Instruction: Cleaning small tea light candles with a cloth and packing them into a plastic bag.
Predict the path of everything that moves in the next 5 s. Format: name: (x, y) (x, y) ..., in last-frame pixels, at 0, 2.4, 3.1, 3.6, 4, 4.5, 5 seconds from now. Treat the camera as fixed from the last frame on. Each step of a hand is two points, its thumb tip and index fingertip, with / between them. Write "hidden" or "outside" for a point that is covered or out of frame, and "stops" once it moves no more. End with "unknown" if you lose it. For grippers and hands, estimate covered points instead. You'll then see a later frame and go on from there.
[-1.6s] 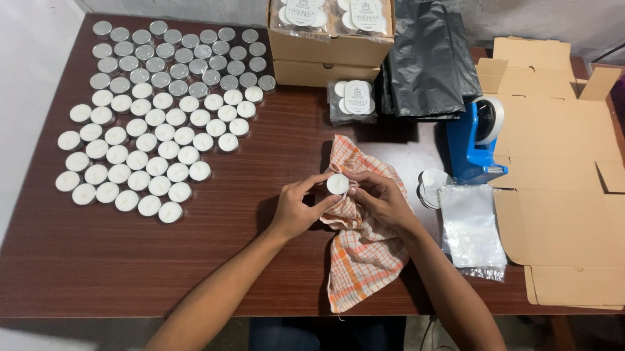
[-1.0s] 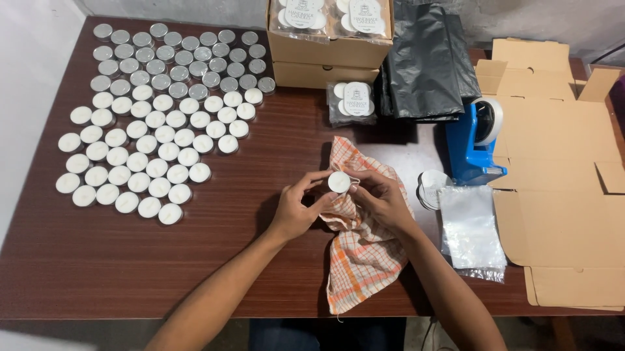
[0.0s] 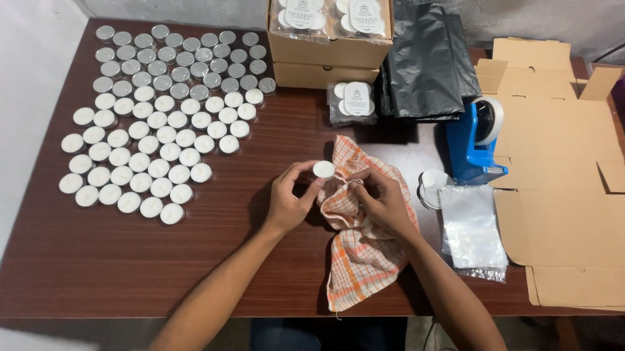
white tea light candle: (323, 170) (319, 143) stops
white tea light candle: (228, 144) (228, 144) (231, 144) (241, 152) (245, 153) (341, 180) (327, 177)
left hand: (323, 179)/(319, 163) outside/(413, 330) (258, 154)/(221, 144) (261, 160)/(228, 150) (257, 159)/(238, 153) (347, 194)/(339, 165) (336, 188)/(325, 164)
right hand: (349, 184)/(346, 177) (363, 182)/(360, 181) (359, 184)/(358, 176) (359, 184)/(358, 175) (359, 184)/(358, 175) (355, 178)/(349, 161) (357, 185)/(355, 180)

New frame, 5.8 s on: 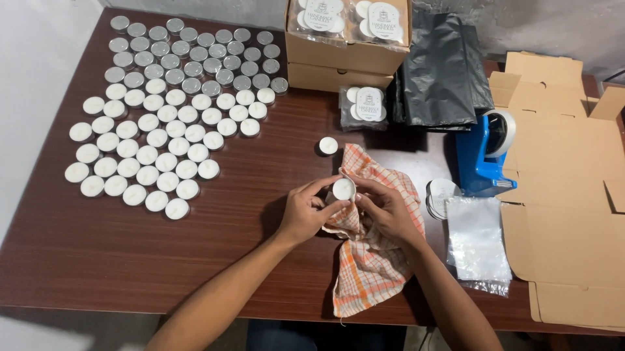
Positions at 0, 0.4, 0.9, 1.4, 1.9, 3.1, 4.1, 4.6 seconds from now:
right hand: (355, 194)/(349, 174) (353, 201)/(347, 176) (358, 198)/(351, 179) (354, 199)/(348, 180) (351, 203)/(346, 187) (356, 197)/(350, 185) (356, 196)/(351, 176) (356, 196)/(351, 181)

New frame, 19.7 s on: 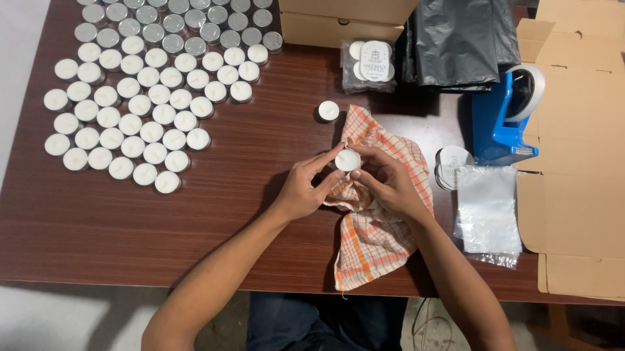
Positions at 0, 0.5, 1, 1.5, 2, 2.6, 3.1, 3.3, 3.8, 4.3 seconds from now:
left hand: (341, 173)/(344, 144) (344, 172)/(341, 147) (350, 176)/(336, 159) (350, 174)/(337, 156) (342, 169)/(334, 136) (344, 171)/(337, 144) (344, 172)/(346, 147) (342, 172)/(344, 147) (344, 172)/(339, 150) (347, 174)/(336, 155)
right hand: (353, 173)/(351, 149) (356, 167)/(354, 154) (353, 169)/(351, 152) (355, 167)/(353, 156) (352, 169)/(350, 138) (359, 166)/(356, 136) (354, 173)/(351, 146) stops

